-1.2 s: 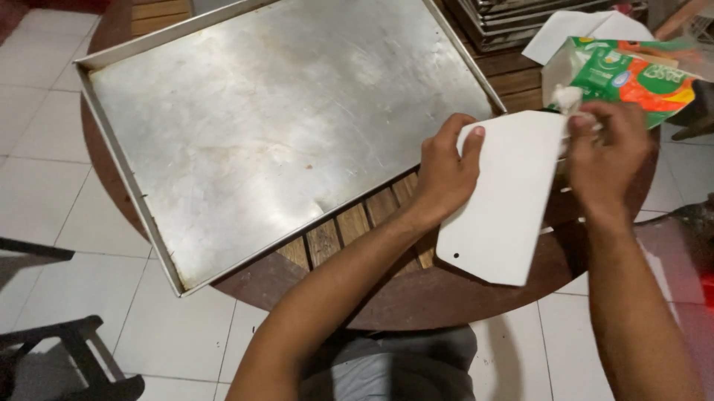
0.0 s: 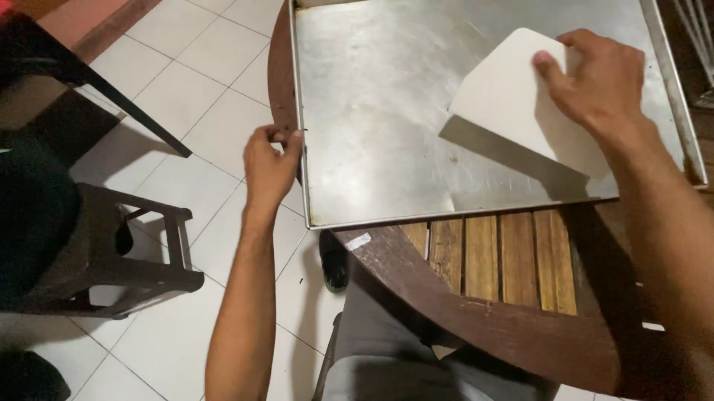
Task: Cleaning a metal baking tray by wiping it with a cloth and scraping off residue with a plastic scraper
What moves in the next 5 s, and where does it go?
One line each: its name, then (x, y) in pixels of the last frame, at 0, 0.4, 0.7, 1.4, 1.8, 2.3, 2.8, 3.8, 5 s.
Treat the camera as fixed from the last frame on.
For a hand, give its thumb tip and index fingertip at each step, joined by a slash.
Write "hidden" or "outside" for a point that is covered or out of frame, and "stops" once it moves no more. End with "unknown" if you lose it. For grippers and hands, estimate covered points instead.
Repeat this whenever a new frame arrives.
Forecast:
white plastic scraper: (533, 106) (470, 140) (522, 102) (553, 121) (554, 134) (508, 141) (398, 63) (388, 158) (388, 167)
left hand: (297, 134)/(283, 130) (312, 122)/(311, 127) (311, 124)/(309, 143) (310, 124)/(287, 146) (305, 119)/(289, 147) (295, 119)/(312, 131) (298, 126)/(314, 131) (294, 125)/(313, 136) (302, 124)/(313, 141)
right hand: (535, 53)/(553, 42) (443, 126)/(460, 98) (495, 82)/(517, 52) (507, 108)/(538, 69) (515, 120)/(542, 83) (469, 131)/(494, 93) (363, 21)/(401, 28) (328, 156)/(333, 119) (327, 159)/(336, 128)

